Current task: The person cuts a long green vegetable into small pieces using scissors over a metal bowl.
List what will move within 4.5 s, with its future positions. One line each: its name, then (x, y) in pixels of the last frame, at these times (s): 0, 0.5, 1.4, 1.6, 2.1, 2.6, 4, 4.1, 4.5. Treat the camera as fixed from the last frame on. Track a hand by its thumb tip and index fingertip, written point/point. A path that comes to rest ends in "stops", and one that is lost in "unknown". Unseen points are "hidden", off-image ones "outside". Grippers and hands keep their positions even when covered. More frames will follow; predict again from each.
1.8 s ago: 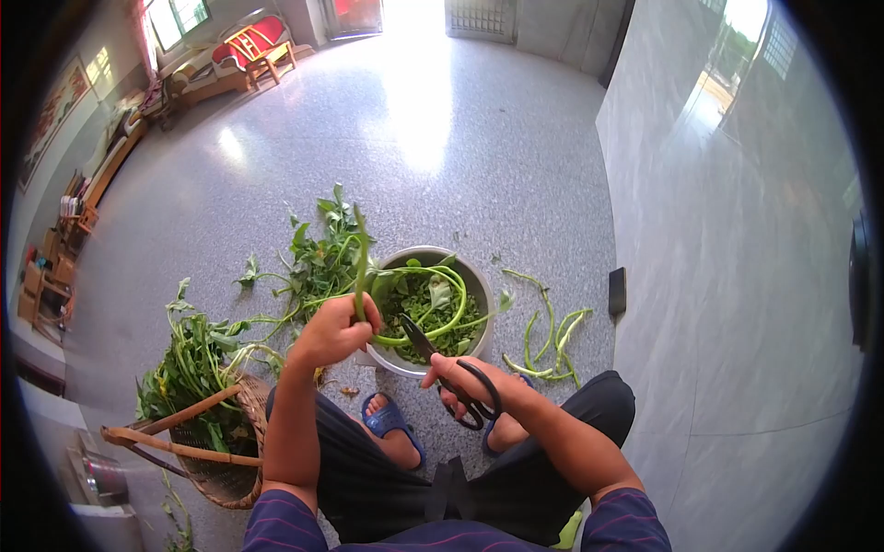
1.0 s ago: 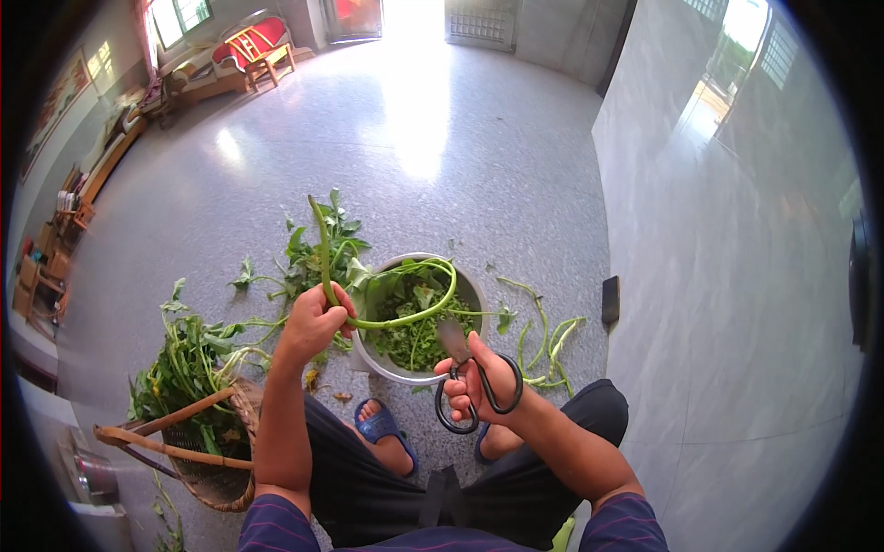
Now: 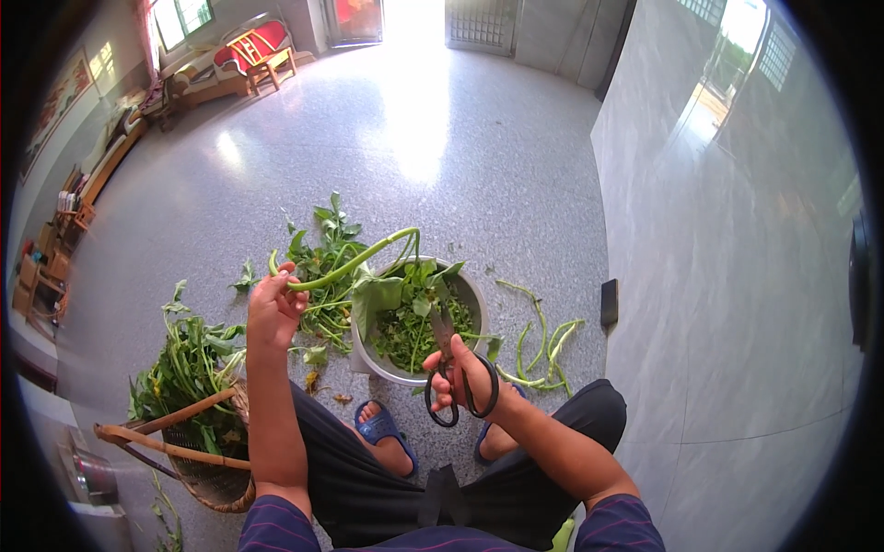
black scissors: (453, 362) (436, 325) (428, 404) (414, 375) (443, 368) (623, 309) (589, 290) (587, 291) (577, 289)
long thick green stem: (304, 286) (317, 306) (452, 344) (610, 338) (514, 291) stops
thin green stalk with leaf: (477, 338) (477, 338) (477, 338) (477, 338) (477, 338) (496, 361) (395, 325) (394, 323) (377, 318)
left hand: (281, 272)/(288, 265) (287, 281)/(296, 275) (449, 329)/(449, 317) (544, 369)/(550, 322) (545, 547)/(578, 515) (513, 381)/(513, 375) (349, 303)/(350, 299) (350, 291)/(353, 279) (410, 346)/(410, 346)
right hand: (457, 334)/(426, 366) (454, 299)/(404, 328) (412, 360)/(399, 386) (421, 369)/(403, 372) (438, 346)/(418, 364) (632, 289)/(615, 277) (594, 269)/(579, 265) (593, 268)/(576, 265) (581, 269)/(565, 267)

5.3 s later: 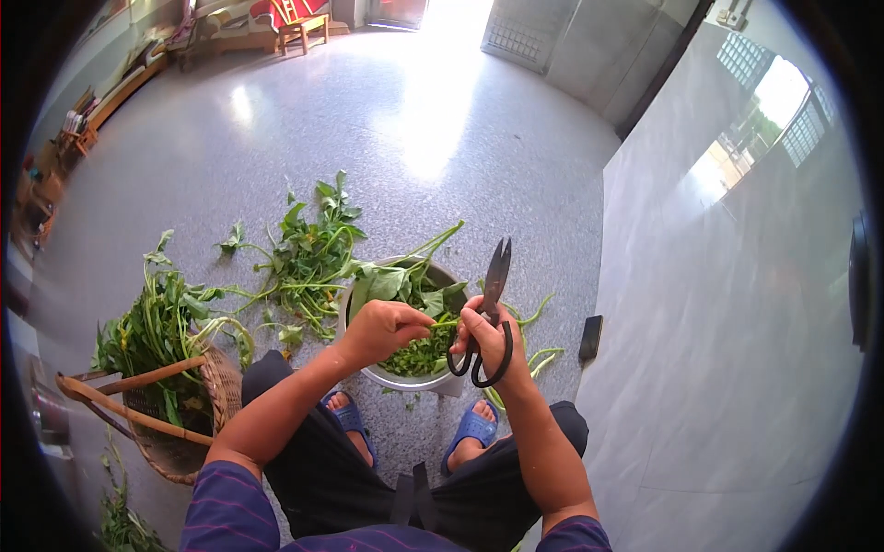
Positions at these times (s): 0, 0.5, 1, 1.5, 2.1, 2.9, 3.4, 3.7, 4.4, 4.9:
black scissors: (488, 315) (478, 315) (475, 323) (480, 321) (484, 308) (480, 321) (450, 339) (449, 342) (446, 352) (442, 349)
thin green stalk with leaf: (439, 324) (438, 320) (444, 327) (453, 332) (440, 319) (427, 319) (408, 287) (409, 288) (410, 303) (409, 310)
left hand: (425, 332)/(429, 321) (427, 323)/(431, 322) (436, 329)/(440, 331) (446, 333)/(450, 335) (435, 324)/(438, 330) (416, 331)/(408, 335) (403, 300)/(407, 313) (403, 301)/(411, 312) (400, 310)/(408, 321) (400, 314)/(413, 325)
right hand: (467, 312)/(467, 311) (467, 303)/(460, 307) (456, 318)/(452, 315) (467, 316)/(463, 310) (466, 308)/(470, 285) (460, 321)/(464, 310) (436, 344)/(434, 337) (438, 348)/(431, 344) (432, 350)/(430, 351) (426, 348)/(425, 350)

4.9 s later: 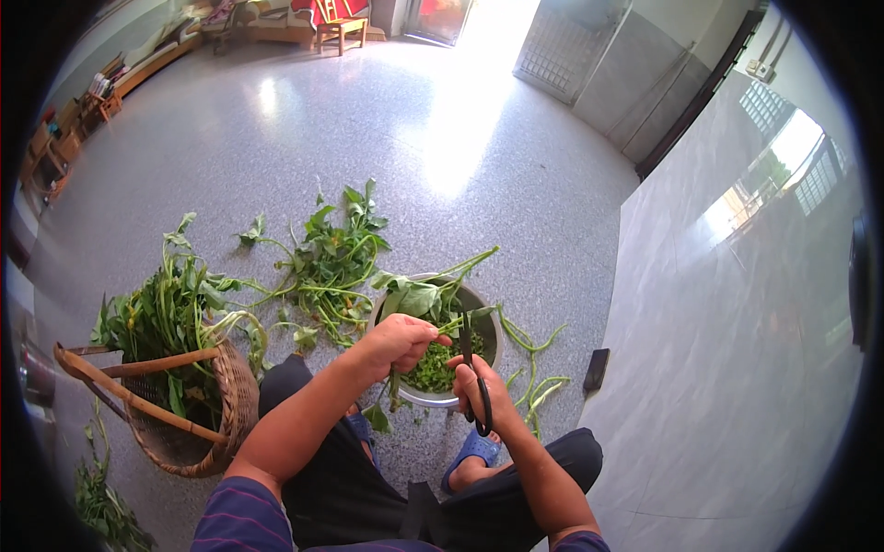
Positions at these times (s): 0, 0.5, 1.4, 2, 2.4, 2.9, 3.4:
black scissors: (471, 368) (467, 370) (462, 375) (461, 374) (459, 378) stops
right hand: (458, 367)/(453, 368) (455, 368)/(450, 376) (451, 370)/(445, 382) (453, 368)/(443, 381) (447, 372)/(440, 378) (448, 373)/(441, 380) (442, 376)/(439, 387)

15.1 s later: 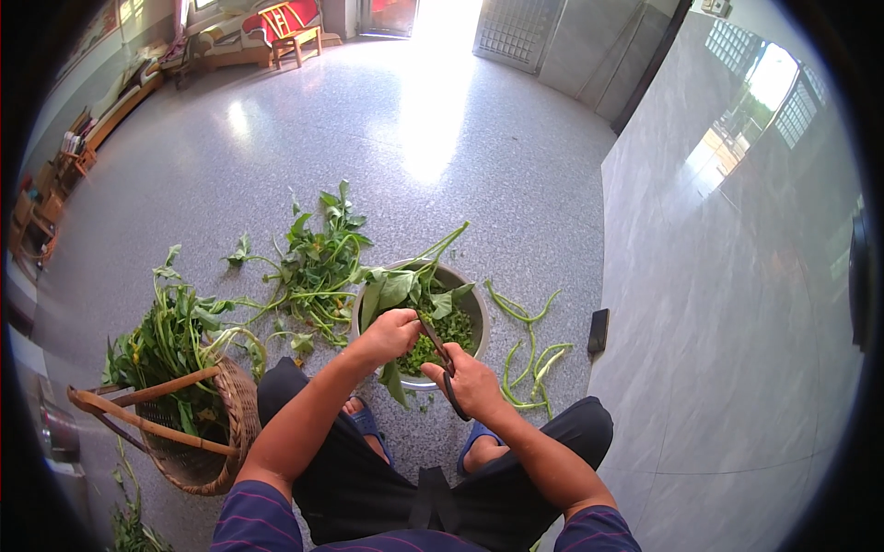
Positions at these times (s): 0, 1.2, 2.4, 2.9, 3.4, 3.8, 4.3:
black scissors: (443, 360) (447, 362) (473, 332) (473, 330) (476, 331) (447, 358) (446, 356)
thin green stalk with leaf: (392, 375) (396, 371) (394, 390) (409, 400) (435, 336) (391, 366) (385, 371)
left hand: (423, 323)/(426, 336) (424, 323)/(425, 335) (429, 335)/(442, 323) (441, 344)/(461, 335) (434, 331)/(436, 340) (422, 312)/(425, 326) (421, 314)/(425, 328)
right hand: (426, 368)/(444, 356) (427, 364)/(436, 359) (446, 347)/(452, 316) (443, 347)/(452, 319) (450, 336)/(457, 321) (432, 357)/(429, 347) (428, 360)/(429, 355)

